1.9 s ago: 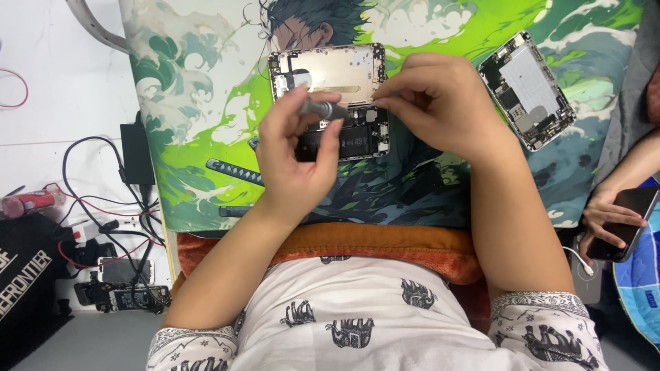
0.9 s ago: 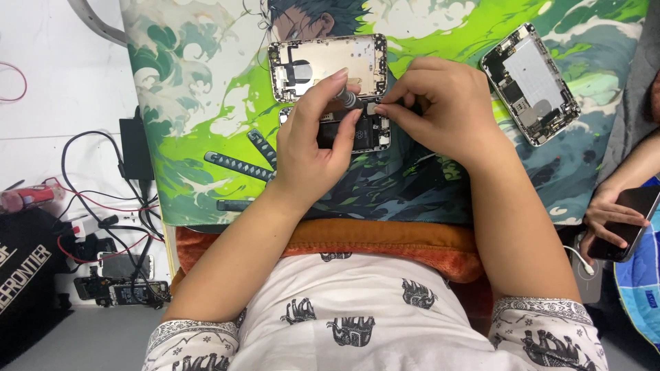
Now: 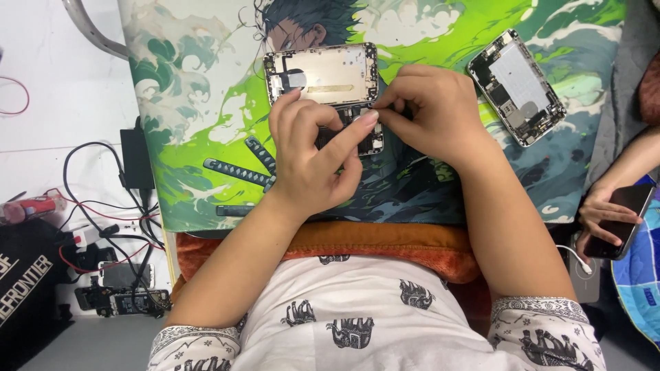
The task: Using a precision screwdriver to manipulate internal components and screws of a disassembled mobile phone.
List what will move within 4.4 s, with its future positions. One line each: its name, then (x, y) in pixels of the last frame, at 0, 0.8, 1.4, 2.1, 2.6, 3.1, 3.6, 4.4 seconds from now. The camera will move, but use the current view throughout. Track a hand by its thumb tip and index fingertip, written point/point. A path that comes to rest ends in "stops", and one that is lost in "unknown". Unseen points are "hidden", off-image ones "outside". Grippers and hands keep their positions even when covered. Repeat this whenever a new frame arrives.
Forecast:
gray precision screwdriver: (350, 122) (347, 108) (358, 104) (368, 112) (375, 119) (363, 106) stops
left hand: (346, 139)/(370, 118) (353, 121)/(334, 86) (369, 122)/(350, 83) (368, 138)/(387, 114) (361, 136)/(377, 106) (372, 121)/(357, 85) (360, 127)/(359, 83) (374, 126)/(364, 93)
right hand: (382, 110)/(381, 111) (367, 118)/(368, 115) (381, 107)/(390, 107) (396, 108)/(394, 110) (386, 106)/(393, 110) (381, 107)/(392, 112) stops

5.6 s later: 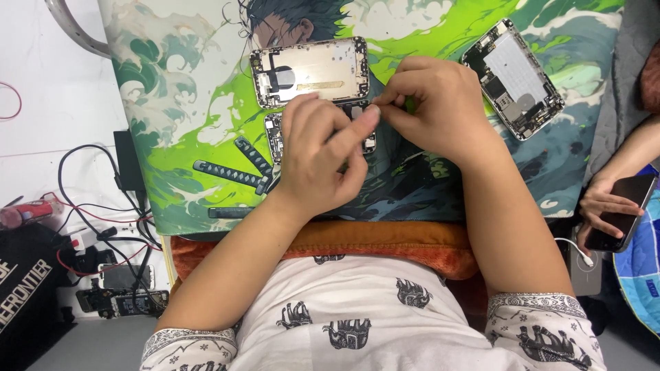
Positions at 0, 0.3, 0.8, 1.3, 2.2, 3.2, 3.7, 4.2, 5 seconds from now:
gray precision screwdriver: hidden hidden (362, 116) (356, 112) (356, 110) (344, 102) (346, 104) (354, 105) (355, 106)
left hand: (351, 137)/(372, 115) (351, 136)/(366, 115) (367, 128)/(363, 105) (362, 124)/(356, 98) (364, 124)/(356, 93) (345, 125)/(333, 76) (344, 131)/(337, 82) (365, 119)/(354, 81) (363, 121)/(355, 87)
right hand: (382, 104)/(385, 109) (380, 104)/(383, 107) (371, 102)/(383, 108) stops

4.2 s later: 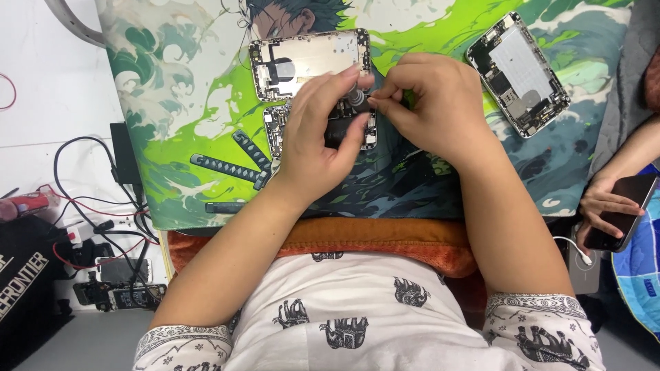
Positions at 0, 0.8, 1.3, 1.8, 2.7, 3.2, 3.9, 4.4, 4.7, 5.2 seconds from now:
gray precision screwdriver: (356, 98) (357, 100) (355, 98) (353, 98) (354, 97) (354, 99) (401, 151) (378, 125) (363, 108) (354, 99)
left hand: (367, 113)/(357, 73) (365, 115)/(358, 80) (364, 113)/(353, 74) (363, 114)/(352, 76) (362, 113)/(351, 75) (363, 114)/(352, 76) (377, 158)/(428, 163) (359, 146)/(378, 128) (359, 124)/(366, 93) (365, 114)/(350, 77)

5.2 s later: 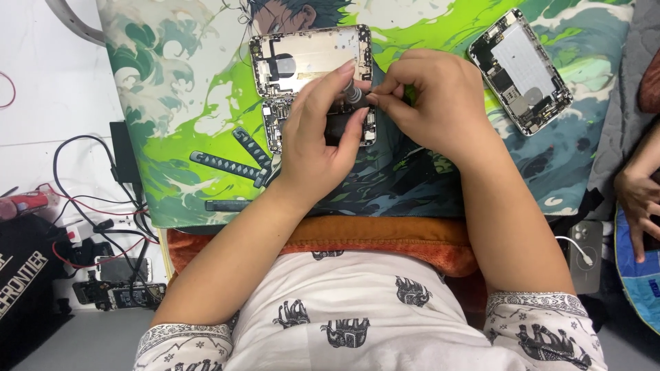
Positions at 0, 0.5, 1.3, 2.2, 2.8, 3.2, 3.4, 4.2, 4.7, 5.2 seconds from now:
left hand: (365, 110)/(350, 72) (363, 111)/(349, 73) (363, 111)/(347, 72) (363, 111)/(347, 72) (363, 111)/(347, 73) (361, 109)/(346, 70) (359, 111)/(345, 72) (360, 109)/(346, 72) (365, 119)/(379, 106) (341, 109)/(328, 63)
right hand: (373, 94)/(388, 103) (372, 93)/(388, 102) (373, 93)/(388, 103) (374, 94)/(384, 103) (374, 93)/(385, 101) (373, 93)/(385, 101) (374, 93)/(385, 102) (373, 94)/(387, 102) (391, 97)/(383, 97) (369, 96)/(388, 104)

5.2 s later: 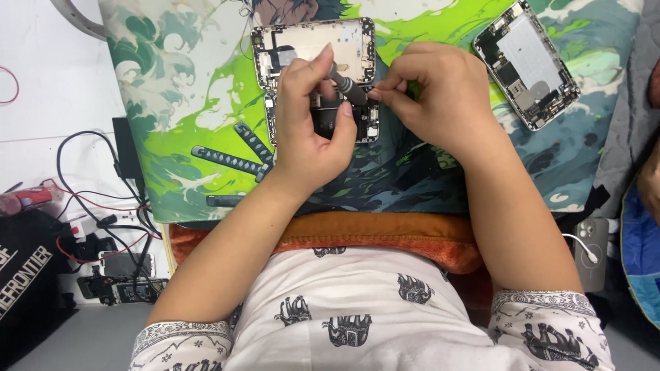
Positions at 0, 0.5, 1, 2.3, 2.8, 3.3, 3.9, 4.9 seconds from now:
gray precision screwdriver: (345, 86) (357, 96) (359, 99) (360, 89) stops
left hand: (344, 103)/(330, 56) (349, 122)/(351, 78) (346, 121)/(352, 83) (370, 107)/(357, 67) stops

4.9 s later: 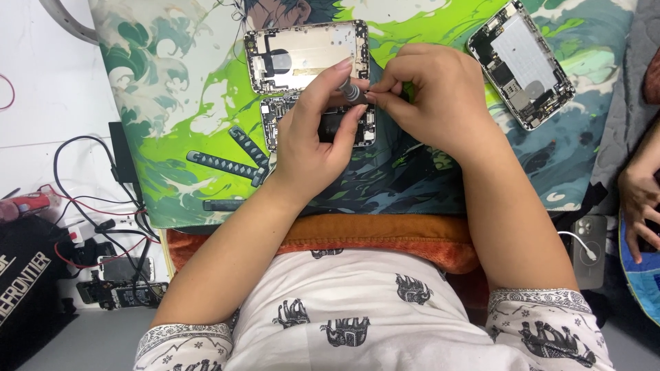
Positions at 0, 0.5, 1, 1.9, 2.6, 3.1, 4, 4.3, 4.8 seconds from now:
gray precision screwdriver: (352, 92) (352, 92) (350, 92) (348, 93) (348, 91) (349, 92) (338, 92) (333, 89) (325, 89)
left hand: (362, 109)/(349, 70) (363, 110)/(348, 69) (362, 109)/(347, 70) (359, 108)/(343, 69) (358, 108)/(342, 69) (360, 109)/(344, 70) (349, 107)/(326, 69) (345, 103)/(315, 64) (337, 102)/(303, 67)
right hand: (371, 92)/(385, 100) (372, 91)/(386, 99) (371, 92)/(385, 100) (368, 92)/(384, 100) (370, 93)/(382, 100) (370, 93)/(384, 100) (368, 95)/(374, 95) (372, 106)/(370, 101) (379, 94)/(381, 97)

